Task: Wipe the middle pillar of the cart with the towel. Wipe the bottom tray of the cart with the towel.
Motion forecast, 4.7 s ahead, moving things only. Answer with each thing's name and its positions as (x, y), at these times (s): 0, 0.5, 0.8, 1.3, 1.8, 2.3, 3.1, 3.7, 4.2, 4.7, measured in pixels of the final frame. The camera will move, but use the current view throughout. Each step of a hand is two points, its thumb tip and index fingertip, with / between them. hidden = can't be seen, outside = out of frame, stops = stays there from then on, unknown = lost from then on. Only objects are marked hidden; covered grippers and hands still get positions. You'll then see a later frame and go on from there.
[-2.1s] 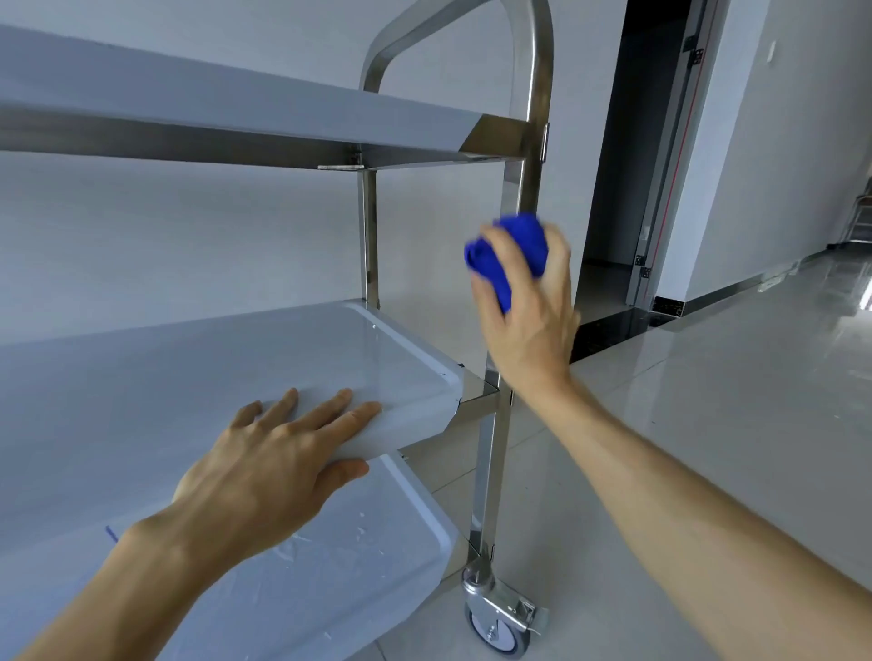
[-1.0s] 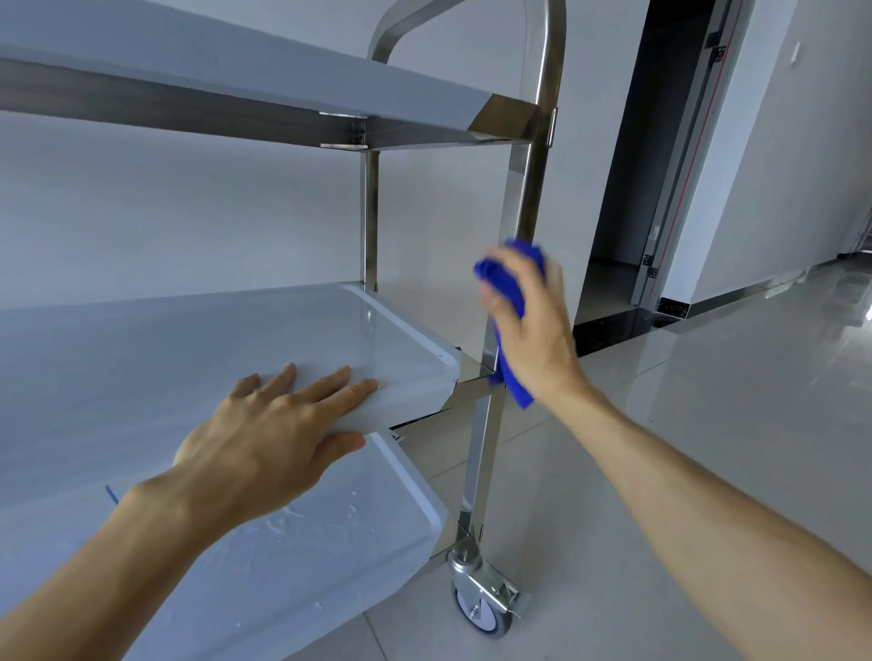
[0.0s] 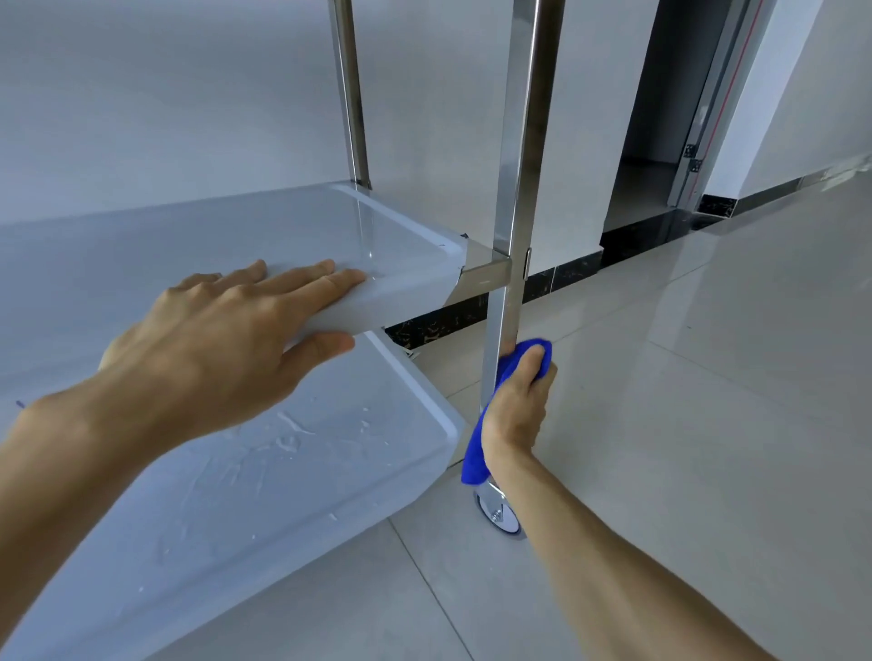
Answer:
blue towel: (501, 395) (495, 349) (502, 419) (369, 486) (217, 463) (163, 471) (173, 558) (105, 413) (172, 532) (213, 468)
left hand: (350, 333)/(363, 254) (349, 318)/(359, 250) (341, 324)/(349, 262) (286, 451)/(312, 429) (192, 532)/(220, 511) (79, 490)/(114, 472) (107, 586)/(126, 536) (43, 448)/(39, 432) (61, 568)/(68, 530) (59, 576)/(84, 530)
right hand: (541, 351)/(522, 358) (514, 324)/(521, 315) (519, 355)/(507, 362) (350, 378)/(347, 386) (211, 430)/(241, 405) (194, 438)/(220, 395) (215, 525)/(191, 501) (197, 366)/(204, 369) (129, 497)/(150, 467) (145, 488)/(172, 446)

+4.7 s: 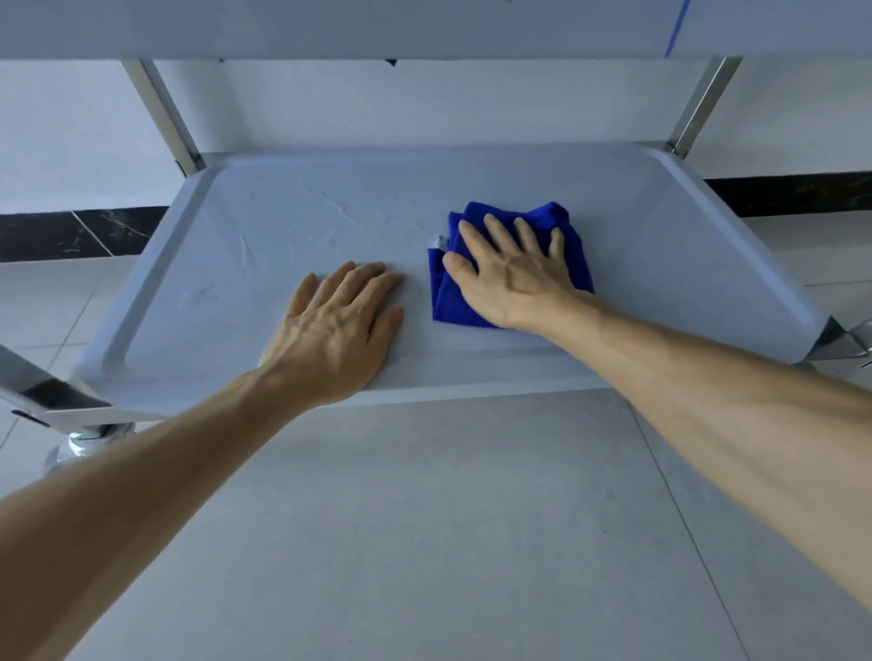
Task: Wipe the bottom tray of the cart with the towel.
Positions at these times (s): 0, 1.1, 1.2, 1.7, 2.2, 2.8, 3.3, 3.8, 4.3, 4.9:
blue towel: (507, 264) (673, 299) (735, 276) (589, 310) (687, 299) (675, 323) (553, 238) (642, 206) (561, 255) (532, 223)
left hand: (396, 304)/(397, 274) (408, 292)/(409, 263) (409, 292)/(410, 263) (408, 295)/(407, 268) (369, 316)/(373, 291) (464, 312)/(469, 270) (467, 310)/(468, 271) (478, 323)/(478, 287) (478, 324)/(477, 287) (479, 319)/(467, 287)
right hand: (451, 256)/(466, 225) (644, 292)/(628, 256) (689, 257)/(689, 234) (555, 315)/(533, 272) (635, 289)/(634, 252) (634, 303)/(630, 268) (502, 232)/(504, 209) (622, 182)/(630, 190) (545, 260)/(532, 227) (488, 214)/(483, 191)

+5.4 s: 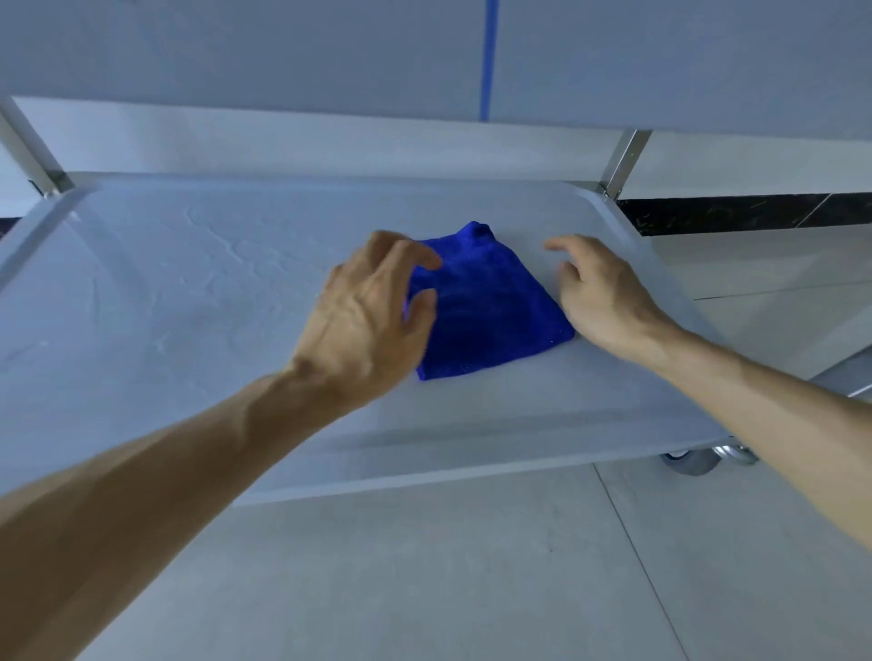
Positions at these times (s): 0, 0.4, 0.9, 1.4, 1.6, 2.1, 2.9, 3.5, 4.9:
blue towel: (480, 303) (457, 290) (232, 266) (332, 376) (309, 433) (311, 363) outside (247, 419) (123, 302)
left hand: (421, 290)/(432, 266) (516, 316)/(515, 269) (298, 276)/(295, 236) (401, 415)/(423, 348) (340, 477)/(390, 414) (391, 390)/(401, 329) (82, 513)/(119, 390) (339, 431)/(329, 338) (210, 270)/(183, 239)
right hand: (568, 265)/(549, 245) (552, 285)/(540, 287) (532, 302)/(537, 292) (476, 303)/(469, 274) (483, 305)/(474, 277) (479, 300)/(474, 270) (473, 296)/(474, 270) (443, 295)/(448, 274) (411, 337)/(426, 295)

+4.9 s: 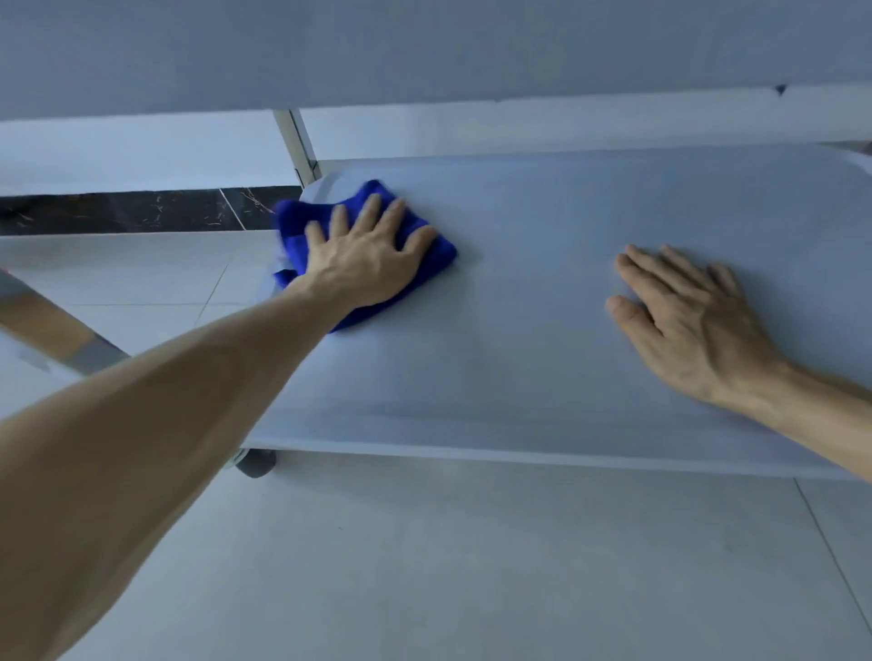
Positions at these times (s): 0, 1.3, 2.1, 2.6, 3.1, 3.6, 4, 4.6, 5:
blue towel: (361, 252) (408, 209) (553, 236) (537, 216) (544, 209) (739, 312) (830, 339) (799, 307) (701, 342)
left hand: (429, 228)/(401, 202) (467, 189)/(449, 167) (576, 182)/(570, 163) (444, 234)/(439, 216) (435, 235)/(434, 215) (434, 224)/(435, 203) (512, 260)/(496, 228) (498, 417)/(583, 335) (481, 395)/(565, 315)
right hand: (616, 301)/(620, 263) (624, 303)/(620, 267) (626, 299)/(620, 277) (498, 233)/(496, 201) (510, 196)/(536, 177) (724, 354)/(698, 284) (819, 352)/(786, 296) (734, 318)/(719, 261) (611, 424)/(622, 310)

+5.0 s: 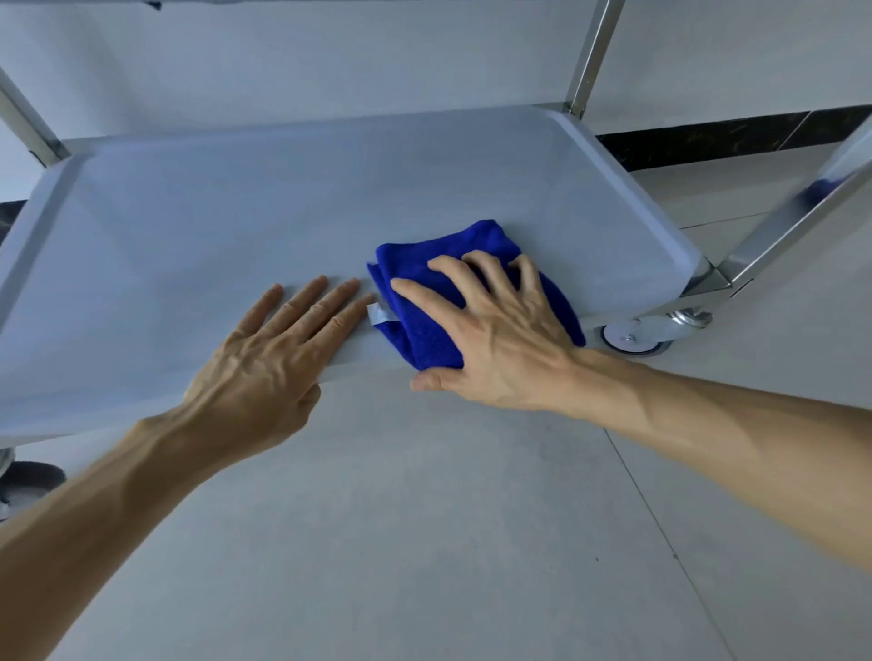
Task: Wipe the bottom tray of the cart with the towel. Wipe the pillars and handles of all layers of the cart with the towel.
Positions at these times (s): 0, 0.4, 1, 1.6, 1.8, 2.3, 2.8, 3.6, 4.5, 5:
blue towel: (470, 297) (523, 264) (544, 254) (601, 241) (528, 256) (477, 275) (339, 291) (37, 353) (388, 293) outside
left hand: (299, 389)/(358, 295) (317, 361)/(368, 282) (329, 355)/(370, 277) (333, 354)/(369, 273) (355, 352)/(367, 256) (548, 292)/(528, 206) (391, 347)/(436, 283) (142, 402)/(162, 333) (365, 155)/(395, 143) outside
right hand: (414, 384)/(409, 281) (502, 327)/(479, 252) (506, 303)/(503, 235) (575, 299)/(562, 225) (497, 333)/(487, 243) (612, 245)/(587, 225) (605, 258)/(587, 237) (605, 248)/(589, 231) (421, 306)/(391, 280) outside

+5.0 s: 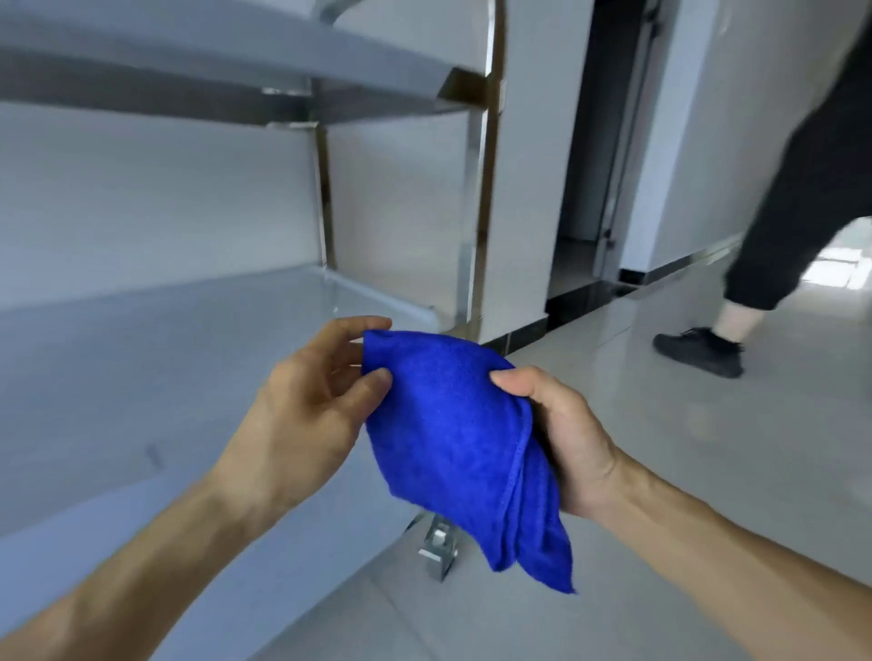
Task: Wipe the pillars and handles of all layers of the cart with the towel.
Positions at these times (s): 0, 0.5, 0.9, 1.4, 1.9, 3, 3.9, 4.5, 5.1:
blue towel: (466, 443) (574, 375) (518, 300) (564, 350) outside hidden hidden hidden hidden
three-tier steel cart: (191, 348) (274, 329) (237, 354) (72, 427) outside outside outside outside outside
left hand: (383, 373)/(399, 328) (408, 362)/(381, 366) (372, 365)/(380, 381) (380, 449)/(402, 440) (532, 619)/(615, 542) unknown
right hand: (484, 389)/(447, 402) (595, 306)/(561, 318) (522, 238)/(511, 240) (537, 268)/(542, 295) (751, 535)/(841, 522) unknown

